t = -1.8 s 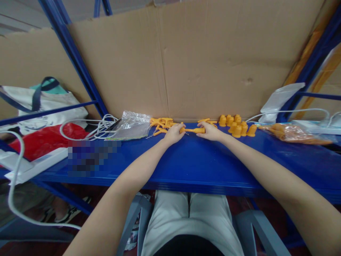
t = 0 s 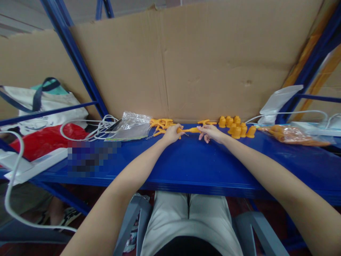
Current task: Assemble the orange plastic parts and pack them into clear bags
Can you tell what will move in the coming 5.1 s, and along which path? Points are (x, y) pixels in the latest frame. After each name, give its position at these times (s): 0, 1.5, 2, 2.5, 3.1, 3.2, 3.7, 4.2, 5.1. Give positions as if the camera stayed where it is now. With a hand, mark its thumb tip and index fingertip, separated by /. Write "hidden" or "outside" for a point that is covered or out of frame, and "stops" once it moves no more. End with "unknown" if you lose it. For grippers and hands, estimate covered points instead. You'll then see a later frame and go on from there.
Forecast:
orange T-handle corkscrew: (184, 131) (186, 129) (187, 131) (187, 131) (184, 126) (186, 123) (195, 122) (195, 124) (198, 124)
orange bell-shaped plastic sleeve: (195, 130) (197, 129) (200, 130) (200, 131) (196, 126) (199, 122) (202, 124) (199, 128) (200, 129)
left hand: (182, 133)/(182, 130) (184, 130)/(184, 128) (190, 133)/(188, 130) (189, 133)/(187, 130) (183, 129)/(183, 122) (183, 129)/(182, 117) (184, 137)/(186, 129) (184, 137)/(186, 133) (184, 137)/(186, 133)
right hand: (195, 126)/(197, 131) (198, 124)/(200, 130) (200, 121)/(202, 130) (199, 124)/(198, 130) (197, 127)/(198, 125) (200, 123)/(201, 120) (201, 124)/(200, 121) (199, 130)/(199, 128) (200, 128)/(200, 129)

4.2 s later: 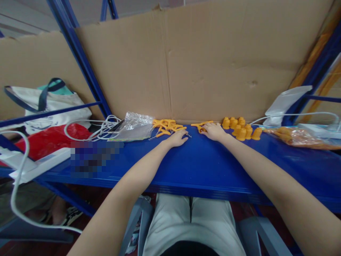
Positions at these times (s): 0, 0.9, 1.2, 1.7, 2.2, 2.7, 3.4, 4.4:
left hand: (187, 138)/(189, 134) (187, 138)/(189, 134) (186, 136)/(188, 132) (186, 135)/(189, 133) (189, 136)/(192, 133) (187, 136)/(190, 129) (182, 130)/(189, 125) (186, 133)/(186, 130)
right hand: (202, 131)/(202, 129) (204, 129)/(203, 130) (205, 129)/(203, 129) (198, 132)/(196, 132) (194, 137)/(194, 138) (194, 131)/(194, 132) (191, 135)/(187, 137) (217, 116)/(215, 115)

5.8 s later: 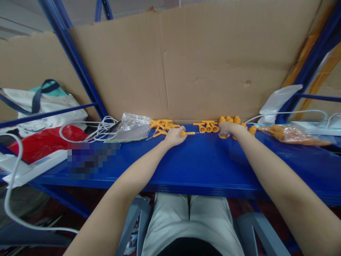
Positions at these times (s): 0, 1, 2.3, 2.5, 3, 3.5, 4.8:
orange bell-shaped plastic sleeve: (224, 134) (209, 130) (201, 132) (199, 132) (198, 130) (198, 130) (201, 131)
right hand: (214, 131)/(215, 122) (207, 135)/(206, 132) (201, 134)/(198, 125) (200, 131)/(200, 130) (199, 127)/(199, 129) (198, 126)/(201, 132) (203, 124)/(202, 131)

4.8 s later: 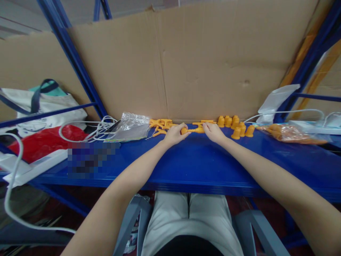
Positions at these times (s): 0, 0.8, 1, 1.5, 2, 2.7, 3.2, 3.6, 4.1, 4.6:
orange T-handle corkscrew: (187, 131) (188, 131) (188, 131) (187, 125) (195, 116) (195, 122) stops
orange bell-shaped plastic sleeve: (200, 130) (201, 132) (201, 132) (199, 125) (202, 119) (196, 129) stops
left hand: (189, 132)/(187, 130) (188, 133)/(188, 128) (189, 132)/(188, 128) (183, 131)/(182, 118) (174, 135)/(177, 131) (174, 134)/(177, 131) (175, 131)/(177, 132) (174, 131)/(178, 132) (173, 134)/(178, 134) (180, 125)/(181, 124)
right hand: (202, 123)/(201, 130) (201, 126)/(204, 134) (201, 126)/(203, 134) (198, 122)/(201, 124) (197, 119)/(198, 117) (197, 128)/(194, 126) (197, 126)/(202, 122) (197, 128)/(202, 124) (215, 120)/(213, 117) (232, 122)/(233, 123)

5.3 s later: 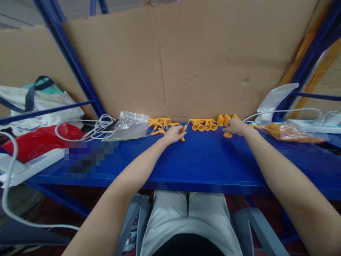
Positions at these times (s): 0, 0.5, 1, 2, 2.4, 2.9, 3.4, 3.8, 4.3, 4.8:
orange bell-shaped plastic sleeve: (228, 134) (211, 131) (206, 132) (201, 130) (200, 130) (197, 128) stops
left hand: (185, 133)/(182, 133) (185, 136)/(183, 137) (184, 136)/(184, 135) (186, 135)/(185, 127) (184, 133)/(185, 129) stops
right hand: (221, 129)/(225, 130) (207, 134)/(210, 136) (208, 133)/(204, 130) (202, 132)/(197, 128) (200, 132)/(197, 127) (199, 129)/(199, 128) (199, 128)/(199, 127) (200, 123)/(200, 131) stops

